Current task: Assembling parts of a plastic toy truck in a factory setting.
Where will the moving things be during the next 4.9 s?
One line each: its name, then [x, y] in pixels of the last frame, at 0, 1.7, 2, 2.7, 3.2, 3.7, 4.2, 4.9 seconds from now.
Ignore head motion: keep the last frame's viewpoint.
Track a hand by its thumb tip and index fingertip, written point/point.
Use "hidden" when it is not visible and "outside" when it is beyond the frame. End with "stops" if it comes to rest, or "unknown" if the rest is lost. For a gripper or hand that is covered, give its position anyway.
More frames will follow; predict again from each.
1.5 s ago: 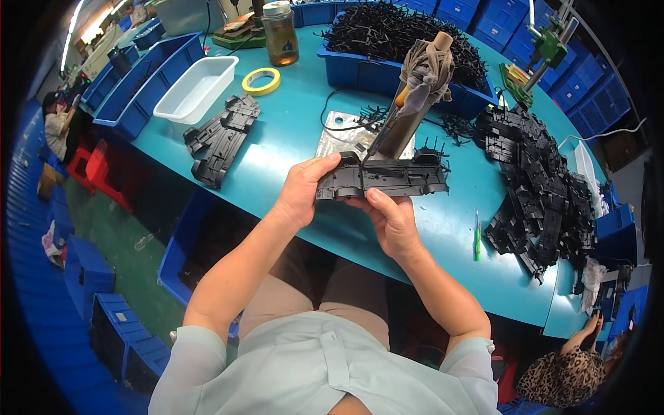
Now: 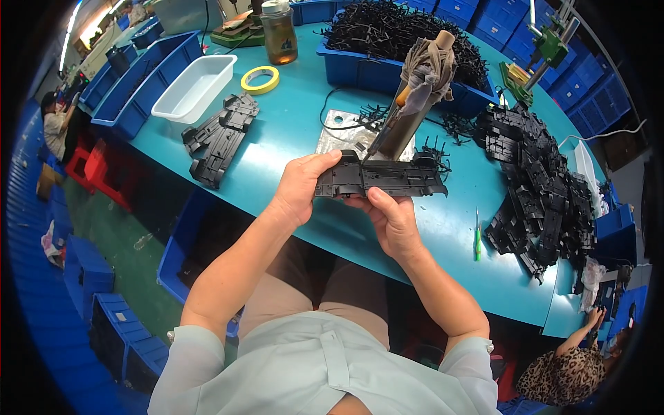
black plastic toy truck chassis: [380, 177] [374, 168] [374, 168] [374, 168] [374, 168] [378, 164] stops
left hand: [333, 152]/[344, 160] [330, 142]/[340, 153] [328, 141]/[340, 152] [330, 141]/[340, 151] [332, 141]/[340, 152] [337, 139]/[343, 152] stops

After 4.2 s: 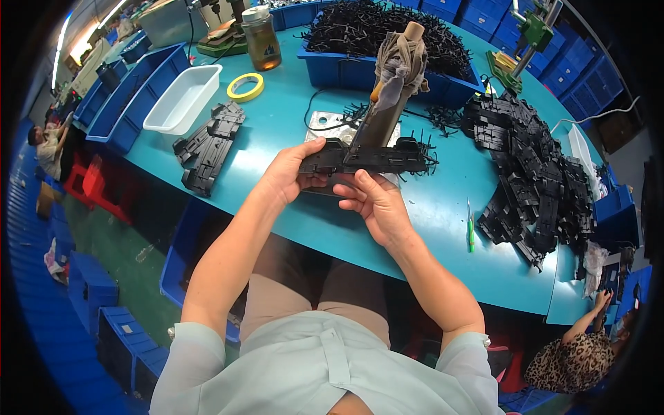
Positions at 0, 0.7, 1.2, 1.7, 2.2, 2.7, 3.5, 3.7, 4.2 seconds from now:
black plastic toy truck chassis: [362, 160] [364, 159] [363, 159] [365, 159] [365, 163] [365, 160] [364, 196] [348, 215] [312, 258]
left hand: [319, 139]/[329, 149] [323, 138]/[329, 150] [323, 139]/[330, 150] [326, 138]/[331, 150] [329, 142]/[339, 152] [334, 140]/[341, 150] [325, 182]/[332, 191] [305, 203]/[315, 206] [261, 230]/[282, 221]
right hand: [361, 171]/[348, 168] [361, 169]/[350, 166] [360, 167]/[350, 165] [361, 167]/[352, 165] [364, 167]/[354, 166] [368, 166]/[360, 166] [364, 205]/[361, 209] [344, 222]/[343, 224] [320, 254]/[303, 239]

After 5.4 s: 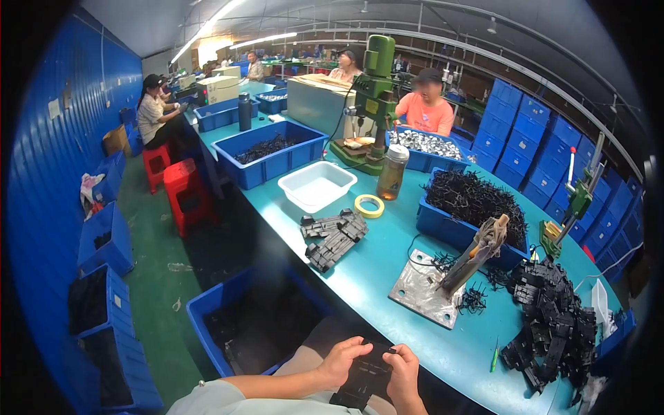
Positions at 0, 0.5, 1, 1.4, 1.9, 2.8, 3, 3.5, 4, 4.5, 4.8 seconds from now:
black plastic toy truck chassis: [363, 379] [360, 376] [361, 356] [373, 351] [394, 344] [400, 325] [403, 326] [400, 324] stops
left hand: [366, 343]/[366, 343] [364, 345]/[366, 347] [357, 331]/[360, 329] [375, 327]/[379, 324] [396, 318]/[399, 294] [410, 289]/[414, 293] [410, 288]/[416, 294] [416, 284]/[427, 297] [418, 280]/[429, 297] unknown
right hand: [385, 355]/[387, 354] [380, 355]/[382, 355] [379, 339]/[394, 327] [364, 351]/[388, 328] [421, 324]/[414, 323] [436, 308]/[431, 310] [440, 309]/[434, 309] [444, 306]/[435, 305] [445, 303]/[434, 302] stops

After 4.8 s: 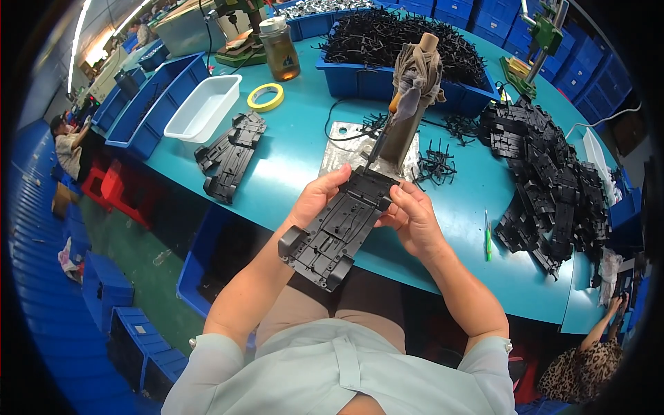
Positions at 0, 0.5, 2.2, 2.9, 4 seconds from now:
left hand: [343, 166]/[373, 182] [346, 166]/[373, 182] [327, 168]/[354, 179] stops
right hand: [394, 185]/[380, 184] [394, 187]/[380, 187] [376, 181]/[370, 185] stops

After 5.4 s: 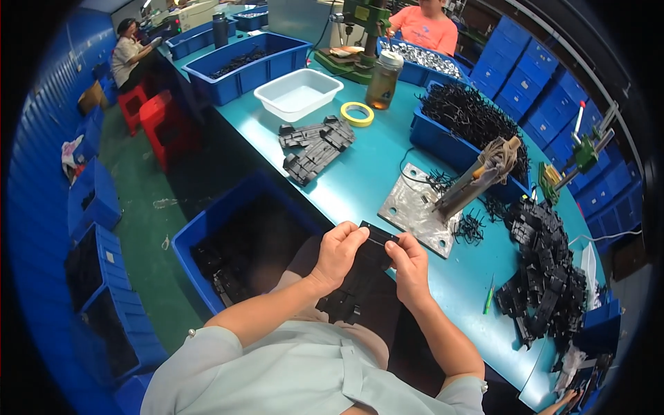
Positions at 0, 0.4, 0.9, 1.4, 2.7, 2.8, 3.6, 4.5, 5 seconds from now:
black plastic toy truck chassis: [358, 272] [342, 265] [347, 171] [334, 162] [259, 249] [260, 245] hidden hidden hidden
small stack of black truck chassis: [316, 147] [316, 147] [318, 151] [325, 153] [267, 250] [268, 247] hidden hidden hidden
left hand: [362, 230]/[362, 241] [345, 217]/[344, 231] [322, 129]/[318, 126] [321, 146]/[315, 138] [262, 252]/[254, 250] [261, 248]/[252, 247] [281, 274]/[278, 277] [291, 327]/[290, 327] [280, 333]/[281, 332]
right hand: [389, 243]/[388, 246] [369, 234]/[368, 239] [357, 165]/[363, 179] [338, 154]/[340, 158] [319, 278]/[319, 278] [325, 279]/[324, 280] [345, 304]/[345, 305] [357, 354]/[357, 350] [387, 348]/[385, 340]

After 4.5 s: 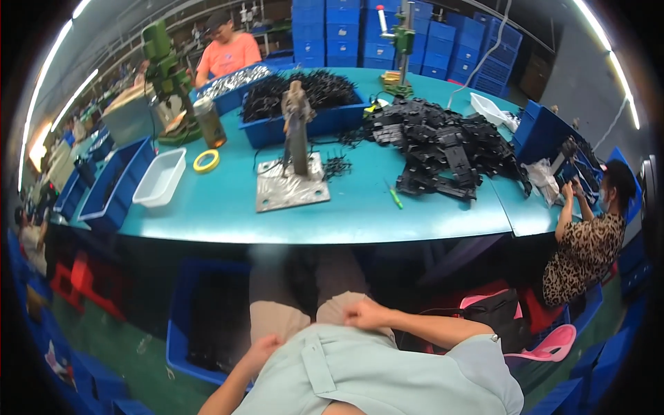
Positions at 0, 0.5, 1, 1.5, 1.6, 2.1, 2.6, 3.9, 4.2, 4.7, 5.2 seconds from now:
left hand: [280, 344]/[280, 345] [274, 354]/[276, 353] [279, 370]/[280, 363] [359, 335]/[365, 328] [362, 333]/[368, 330] [353, 332]/[360, 326] [370, 321]/[370, 317] [471, 334]/[469, 325] [430, 334]/[435, 330] [343, 285]/[343, 284] [337, 278]/[338, 281]
right hand: [347, 323]/[345, 322] [357, 298]/[351, 295] [401, 245]/[398, 248] [379, 250]/[377, 250] [378, 250]/[377, 251] [357, 251]/[355, 252] [355, 249]/[353, 251] [456, 155]/[454, 156] [468, 150]/[472, 150] [348, 117]/[354, 81] [315, 104]/[323, 76]

